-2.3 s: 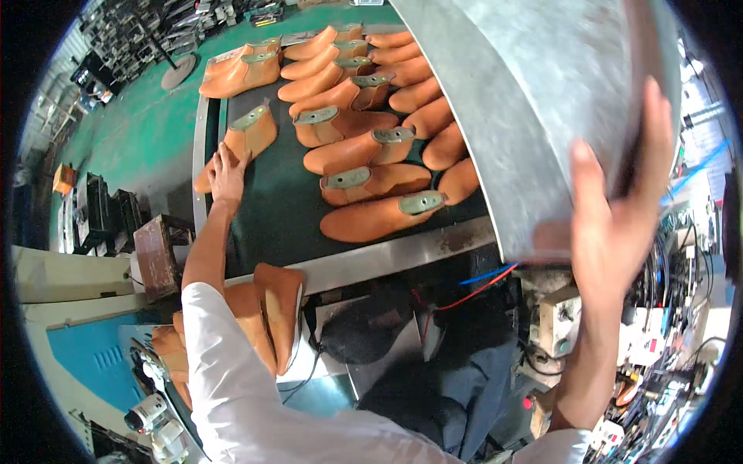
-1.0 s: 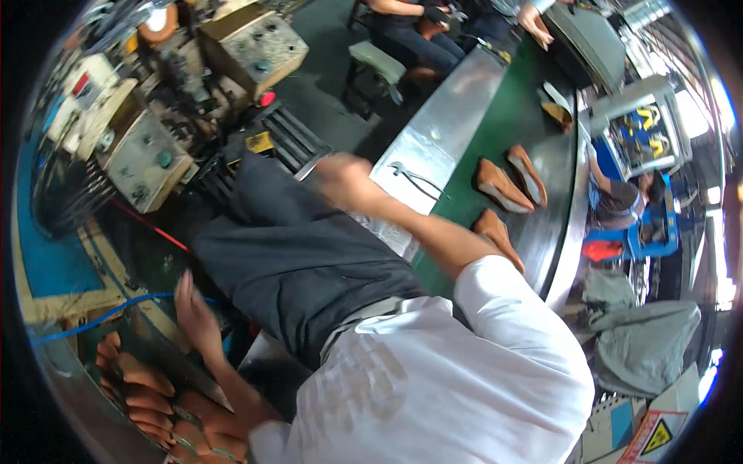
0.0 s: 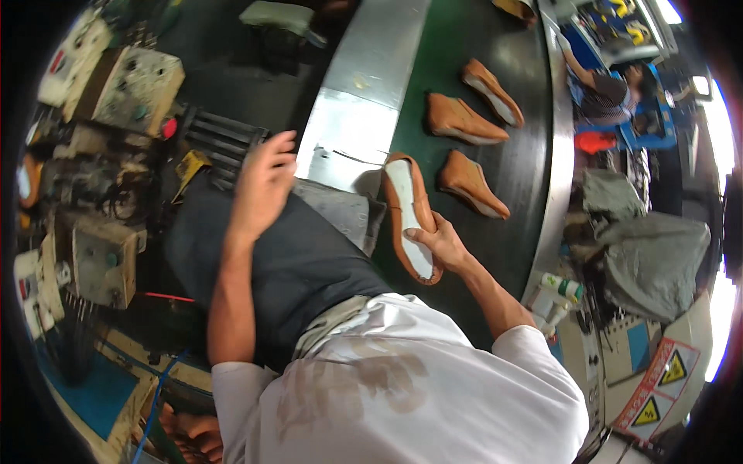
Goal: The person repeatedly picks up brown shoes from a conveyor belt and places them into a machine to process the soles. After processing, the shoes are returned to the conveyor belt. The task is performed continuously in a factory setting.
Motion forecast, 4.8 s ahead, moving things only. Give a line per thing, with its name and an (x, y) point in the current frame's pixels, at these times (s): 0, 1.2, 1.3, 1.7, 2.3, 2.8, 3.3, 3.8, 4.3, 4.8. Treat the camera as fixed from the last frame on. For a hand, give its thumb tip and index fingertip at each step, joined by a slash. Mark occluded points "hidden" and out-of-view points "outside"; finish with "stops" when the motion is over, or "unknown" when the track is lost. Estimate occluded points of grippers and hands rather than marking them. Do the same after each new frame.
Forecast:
brown ankle boot on a last: hidden hidden hidden hidden (40, 268) (118, 343) (108, 327) (101, 280) (119, 356) outside
brown ankle boot on a last: (411, 218) (195, 290) (198, 285) (171, 251) (37, 167) (53, 179) (38, 174) hidden hidden (34, 175)
left hand: (294, 166)/(287, 134) (155, 292)/(157, 281) (184, 282)/(178, 277) (122, 275)/(124, 274) (68, 282)/(66, 249) (155, 350)/(148, 321) (166, 336)/(157, 312) (160, 298)/(161, 276) (177, 340)/(173, 321) (299, 455)/(301, 459)
right hand: (409, 235)/(419, 216) (214, 297)/(182, 253) (202, 307)/(173, 276) (230, 263)/(180, 257) (81, 178)/(45, 176) (92, 200)/(60, 195) (65, 188)/(48, 177) unknown

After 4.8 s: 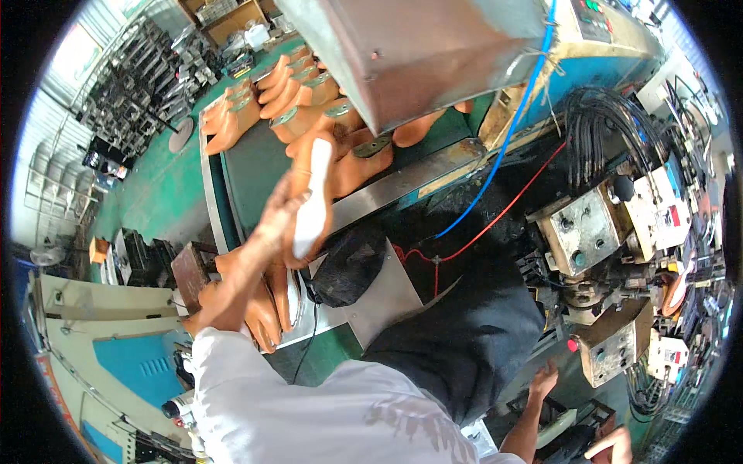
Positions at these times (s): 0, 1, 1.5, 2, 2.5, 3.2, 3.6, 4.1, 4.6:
brown ankle boot on a last: (311, 197) (240, 129) (247, 135) (256, 142) stops
brown ankle boot on a last: hidden hidden (357, 459) (346, 457) outside (517, 386) (532, 364) (524, 365) (518, 387)
left hand: (306, 196)/(294, 177) (231, 155)/(246, 134) (297, 139)/(308, 129) (383, 158)/(388, 160) (477, 447)/(486, 451) (561, 373)/(573, 374) (555, 364)/(577, 353) (568, 372)/(583, 355) (551, 397)/(554, 390)
right hand: (547, 366)/(552, 358) (517, 429)/(515, 431) outside (314, 447)/outside (382, 460)/(376, 456) (497, 407)/(513, 395) (499, 393)/(526, 384) (486, 387)/(533, 386) (506, 394)/(548, 388)

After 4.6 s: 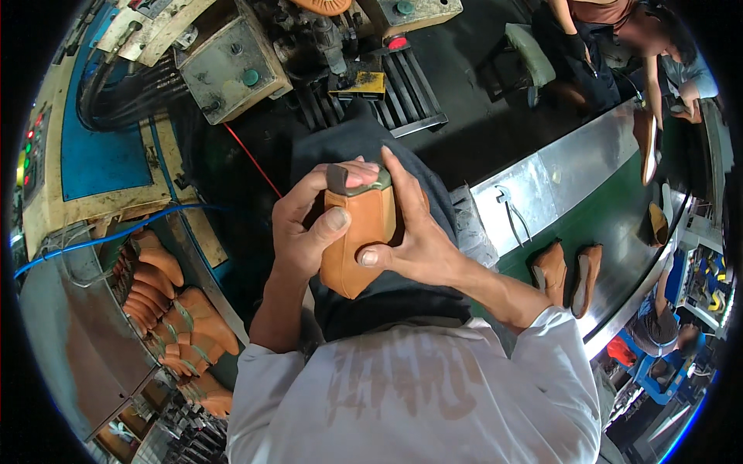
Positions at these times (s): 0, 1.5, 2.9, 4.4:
brown ankle boot on a last: (323, 6) (323, 6) (247, 207) (244, 216)
brown ankle boot on a last: (358, 232) (354, 143) outside outside
left hand: (344, 219)/(359, 181) (233, 102)/(239, 104) (243, 244)/(247, 198) (238, 222)/(256, 201)
right hand: (355, 266)/(388, 153) (381, 214)/(354, 168) (314, 7)/outside outside

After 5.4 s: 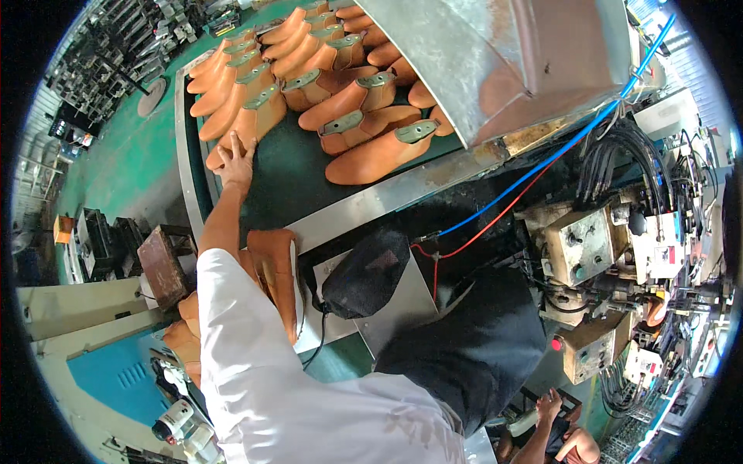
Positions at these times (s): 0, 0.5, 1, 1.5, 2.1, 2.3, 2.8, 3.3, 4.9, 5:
brown ankle boot on a last: (654, 311) (654, 311) (654, 311) (654, 311) (654, 311) (654, 311) (654, 311) (654, 311) (588, 297) (586, 298)
brown ankle boot on a last: outside outside outside outside (579, 413) (577, 407) (559, 368) (567, 355) (642, 324) (642, 324)
left hand: (239, 167)/(253, 139) (261, 159)/(263, 143) (420, 167)/(424, 158) (504, 439)/(506, 439) (580, 390)/(588, 376) (569, 373)/(565, 371) (560, 304)/(557, 290) (549, 282)/(546, 280) (572, 290)/(562, 269) (569, 291)/(559, 270)
right hand: (546, 394)/(551, 385) (473, 462)/(476, 460) (325, 454)/outside (416, 459)/(406, 461) (507, 388)/(544, 394) (489, 379)/(538, 381) (533, 347)/(526, 335) (517, 354)/(544, 331) (610, 326)/(633, 318) (610, 326)/(633, 318)

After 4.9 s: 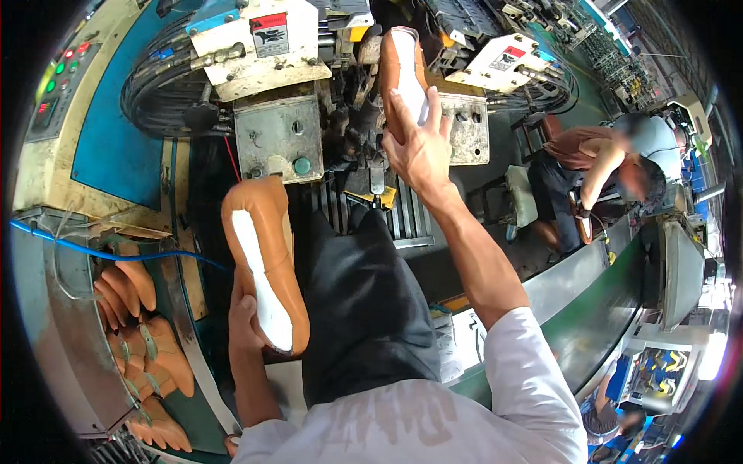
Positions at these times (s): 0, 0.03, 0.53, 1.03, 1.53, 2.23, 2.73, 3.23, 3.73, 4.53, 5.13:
brown ankle boot on a last: (266, 264) (268, 267) (314, 262) (337, 235) (279, 295) (156, 424) (171, 408) hidden hidden hidden hidden
brown ankle boot on a last: (403, 84) (403, 83) (393, 53) (389, 16) (388, 13) (412, 42) stops
brown ankle boot on a last: (516, 393) (516, 393) (516, 393) (516, 393) (516, 393) (516, 393) (516, 393) (516, 393) (490, 407) (479, 347) (405, 330)
left hand: (248, 297)/(253, 254) (251, 299)/(254, 256) (297, 290)/(293, 253) (321, 266)/(318, 235) (277, 318)/(268, 288) (182, 420)/(158, 420) (192, 419)/(180, 404) (221, 322)/(223, 312) (412, 325)/(419, 316) (486, 299)/(497, 283) (373, 290)/(379, 278)
right hand: (391, 137)/(391, 93) (391, 137)/(391, 93) (380, 89)/(383, 57) (376, 49)/(380, 15) (381, 79)/(368, 40) (434, 218)/(428, 209) (448, 241)/(447, 235) (512, 331)/(513, 325) (471, 428)/(496, 424) (456, 355)/(472, 326) (401, 349)/(409, 298)

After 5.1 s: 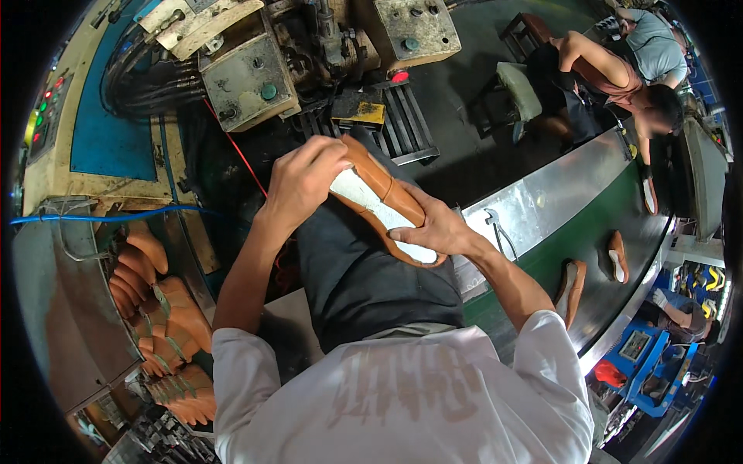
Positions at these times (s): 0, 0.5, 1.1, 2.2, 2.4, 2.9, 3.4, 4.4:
brown ankle boot on a last: outside outside outside (264, 32) (235, 125) (275, 186) (291, 165) (207, 304)
brown ankle boot on a last: (383, 202) (362, 219) (366, 180) outside outside outside outside outside
left hand: (340, 164)/(342, 148) (347, 192)/(362, 158) (306, 126)/(314, 131) (197, 84)/(276, 69) (184, 170)/(253, 134) (227, 203)/(289, 189) (262, 189)/(306, 185) (217, 292)/(215, 276)
right hand: (395, 238)/(398, 183) (389, 244)/(400, 184) (377, 197)/(385, 136) (342, 15)/outside (339, 28)/outside (315, 44)/outside (297, 4)/outside (349, 23)/outside

